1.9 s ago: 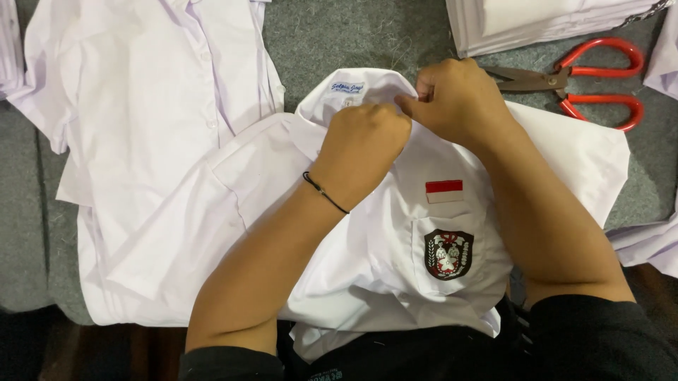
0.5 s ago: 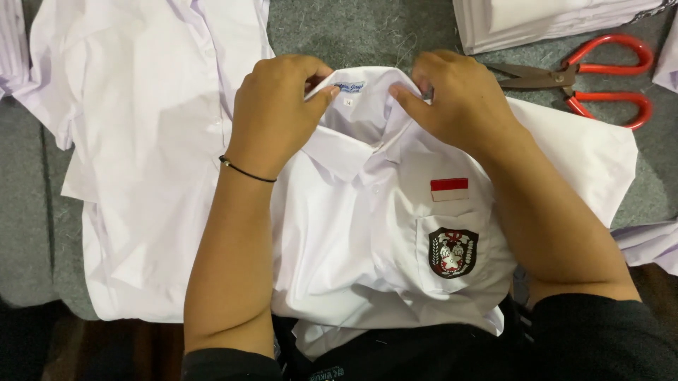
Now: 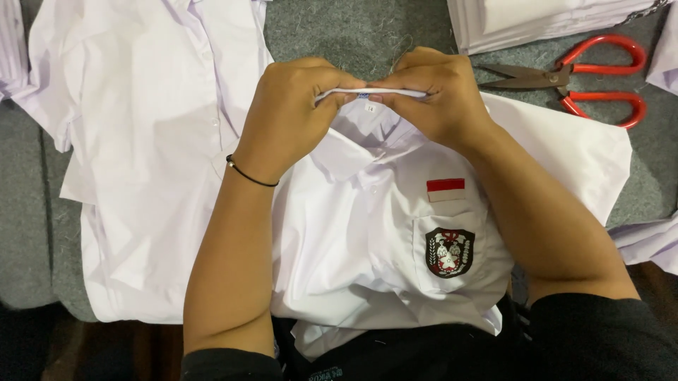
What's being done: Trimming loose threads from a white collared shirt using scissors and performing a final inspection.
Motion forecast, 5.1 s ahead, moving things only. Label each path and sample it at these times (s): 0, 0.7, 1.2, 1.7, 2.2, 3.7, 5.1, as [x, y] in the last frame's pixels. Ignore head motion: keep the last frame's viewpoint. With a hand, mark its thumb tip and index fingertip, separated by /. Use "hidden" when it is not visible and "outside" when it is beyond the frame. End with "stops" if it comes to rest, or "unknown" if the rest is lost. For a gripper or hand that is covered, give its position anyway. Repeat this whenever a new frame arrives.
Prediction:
left hand: [343, 97]/[364, 85] [327, 93]/[340, 79] [342, 121]/[349, 110] [338, 104]/[318, 95] [302, 71]/[306, 68] [325, 63]/[304, 65] [365, 150]/[378, 127]
right hand: [371, 95]/[367, 87] [382, 89]/[394, 91] [384, 85]/[396, 85] [357, 141]/[357, 116] [352, 130]/[361, 103] [415, 66]/[384, 62] [370, 78]/[383, 65]

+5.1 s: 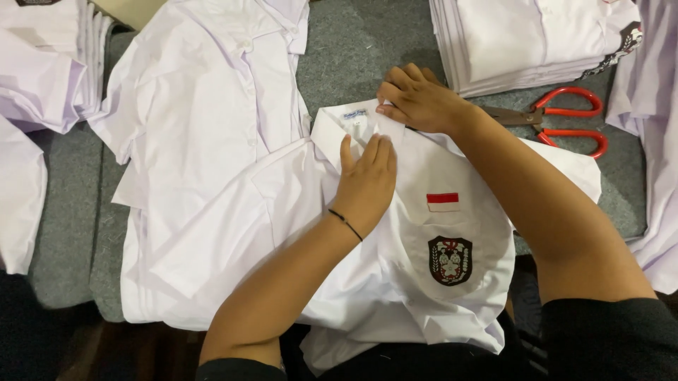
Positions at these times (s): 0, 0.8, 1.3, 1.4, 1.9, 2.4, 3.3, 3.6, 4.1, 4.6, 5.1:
left hand: [378, 164]/[388, 146] [298, 110]/[321, 105] [316, 112]/[324, 115] [317, 112]/[321, 115] [333, 123]/[333, 116] [335, 123]/[335, 117] [362, 144]/[359, 146] [361, 144]/[354, 145] [357, 142]/[354, 138] [353, 142]/[355, 137] [351, 139]/[351, 138]
right hand: [382, 109]/[391, 101] [346, 152]/[360, 150] [354, 146]/[368, 155] [353, 148]/[367, 156] [375, 152]/[368, 149] [373, 152]/[368, 149] [369, 143]/[368, 141] [372, 148]/[369, 144] [365, 145]/[364, 141] stops

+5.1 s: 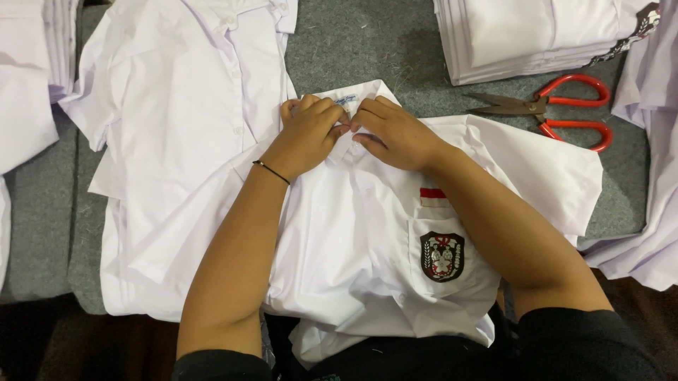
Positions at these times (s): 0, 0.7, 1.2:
left hand: [343, 128]/[344, 127] [341, 123]/[341, 126] [336, 116]/[327, 86]
right hand: [354, 137]/[357, 132] [354, 139]/[355, 131] [352, 134]/[360, 83]

